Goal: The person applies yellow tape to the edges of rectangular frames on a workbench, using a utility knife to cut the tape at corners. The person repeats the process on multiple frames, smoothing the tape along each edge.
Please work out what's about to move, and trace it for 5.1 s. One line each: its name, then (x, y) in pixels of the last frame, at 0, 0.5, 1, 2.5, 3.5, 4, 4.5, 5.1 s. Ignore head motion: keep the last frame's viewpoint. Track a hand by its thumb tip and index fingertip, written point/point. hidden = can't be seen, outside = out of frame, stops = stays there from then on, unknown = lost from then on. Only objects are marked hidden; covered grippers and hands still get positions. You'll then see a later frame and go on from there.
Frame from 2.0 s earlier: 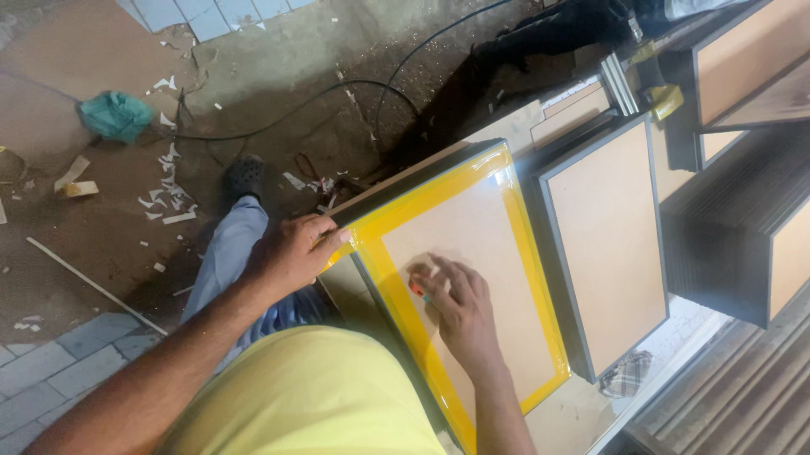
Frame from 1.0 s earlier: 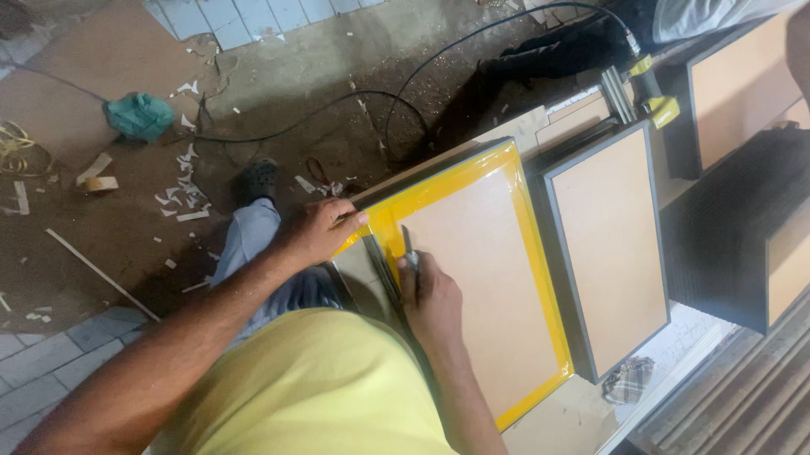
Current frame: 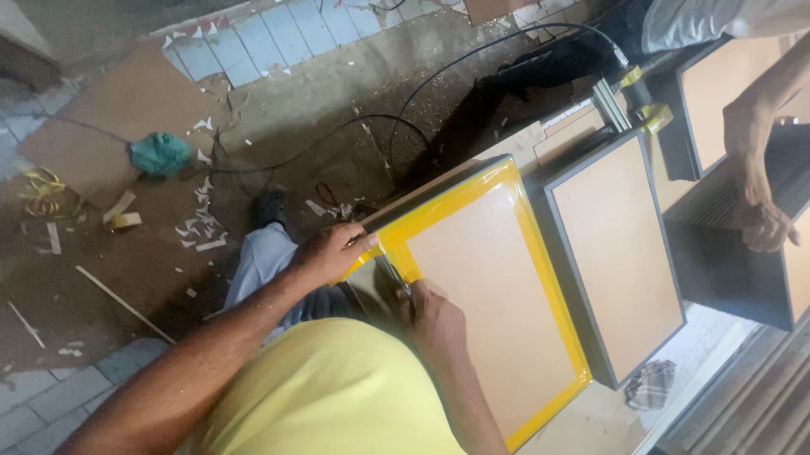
teal and red utility knife: (401, 286) (524, 451) hidden hidden outside stops
yellow tape roll: (352, 259) (355, 195) (392, 180) (283, 227) (405, 225) (423, 230) (397, 235) (397, 232)
black-edged rectangular frame: (616, 253) (616, 253) (616, 253) (604, 259) (581, 340) (554, 353) (525, 340) (534, 349)
left hand: (376, 237)/(365, 240) (365, 194)/(357, 190) (399, 184)/(393, 174) (312, 232)/(303, 205) (417, 252)/(403, 213) (419, 276)/(426, 211) (391, 272)/(416, 224) (385, 266)/(416, 226)
right hand: (403, 298)/(411, 293) (560, 414)/(560, 413) (550, 432)/(570, 429) (607, 386)/(598, 388) outside/(584, 447) outside outside outside

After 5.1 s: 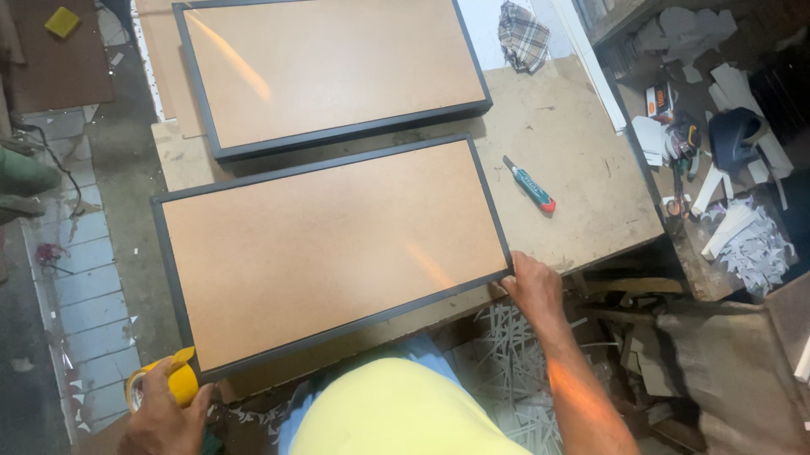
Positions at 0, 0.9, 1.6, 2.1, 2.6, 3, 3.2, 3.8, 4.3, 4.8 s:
yellow tape roll: (167, 383) (171, 376) (406, 345) (467, 303) (455, 374) (449, 368) (450, 366) (446, 359) (449, 354) (451, 351)
black-edged rectangular frame: (337, 249) (330, 254) (341, 302) stops
left hand: (212, 390)/(168, 358) (207, 389)/(157, 367) (411, 333)/(398, 325) (487, 290)/(470, 285) (459, 360)/(446, 357) (449, 348)/(451, 348) (449, 347)/(452, 345) (444, 340)/(449, 344) (446, 335)/(452, 343) (449, 330)/(448, 330)
right hand: (501, 276)/(511, 257) (495, 281)/(505, 268) (514, 262)/(510, 238) (484, 283)/(482, 272) (427, 185)/(432, 181) (412, 186)/(415, 181) (414, 184)/(417, 180) (414, 181)/(416, 167) (462, 287)/(426, 256) (482, 337)/(451, 313)

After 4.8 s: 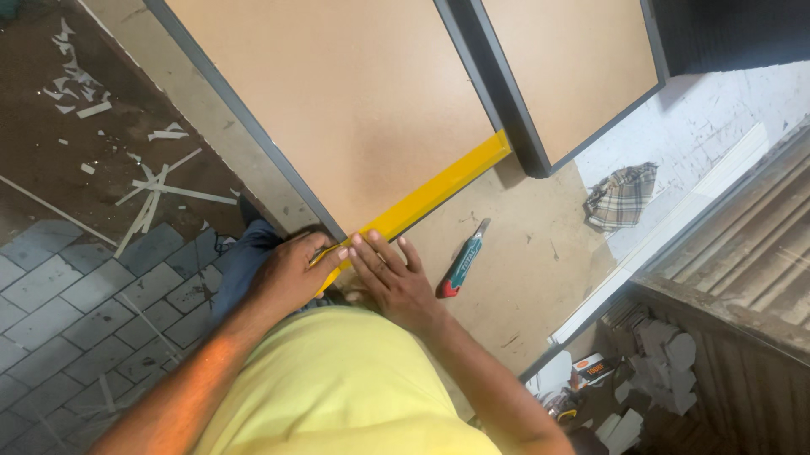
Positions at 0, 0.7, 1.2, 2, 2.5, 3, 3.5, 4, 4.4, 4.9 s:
teal and red utility knife: (464, 260) (408, 266) (394, 294) (406, 222) (456, 240) (483, 135) (474, 60) stops
yellow tape roll: (320, 265) (333, 271) (336, 269) (354, 250) (340, 225) (373, 168) (399, 136) outside outside outside
left hand: (345, 252)/(339, 250) (350, 248)/(336, 256) (355, 246)/(341, 254) (355, 250)/(344, 249) (355, 221)/(349, 209) (390, 176)/(380, 161) (410, 153)/(414, 136) outside outside outside
right hand: (353, 289)/(362, 244) (402, 275)/(410, 264) (394, 300)/(407, 298) (375, 229)/(406, 228) (430, 249)/(456, 244) (448, 183)/(500, 155) (413, 156)/(411, 165) (442, 247)/(441, 254) (443, 228)/(446, 232) (449, 225)/(453, 232)

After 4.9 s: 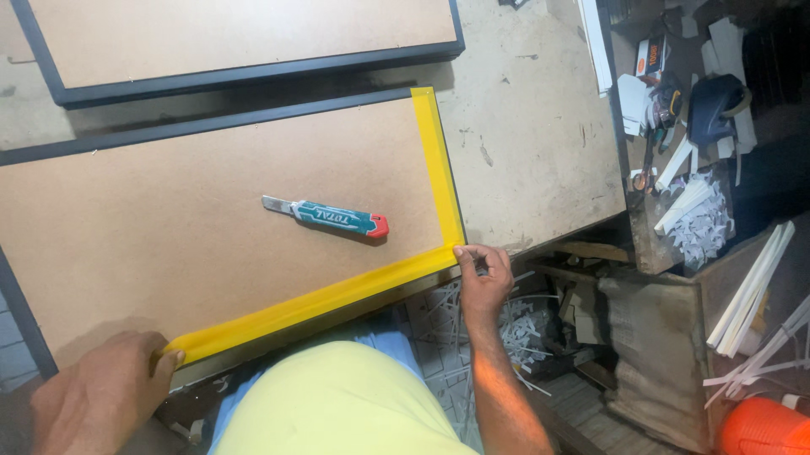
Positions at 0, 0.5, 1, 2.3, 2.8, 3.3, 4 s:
yellow tape roll: (165, 354) (178, 350) (175, 350) (1, 391) (8, 394) (25, 384) (49, 369)
left hand: (172, 367)/(152, 374) (181, 360)/(166, 367) (180, 351)/(166, 348) (32, 400)/(50, 383) (43, 389)/(50, 397) (63, 375)/(67, 383) (87, 363)/(75, 374)
right hand: (457, 249)/(465, 248) (358, 329)/(370, 285) (426, 278)/(453, 246) (422, 265)/(427, 230) (427, 270)/(433, 233) (412, 273)/(432, 230) (118, 375)/(138, 319)

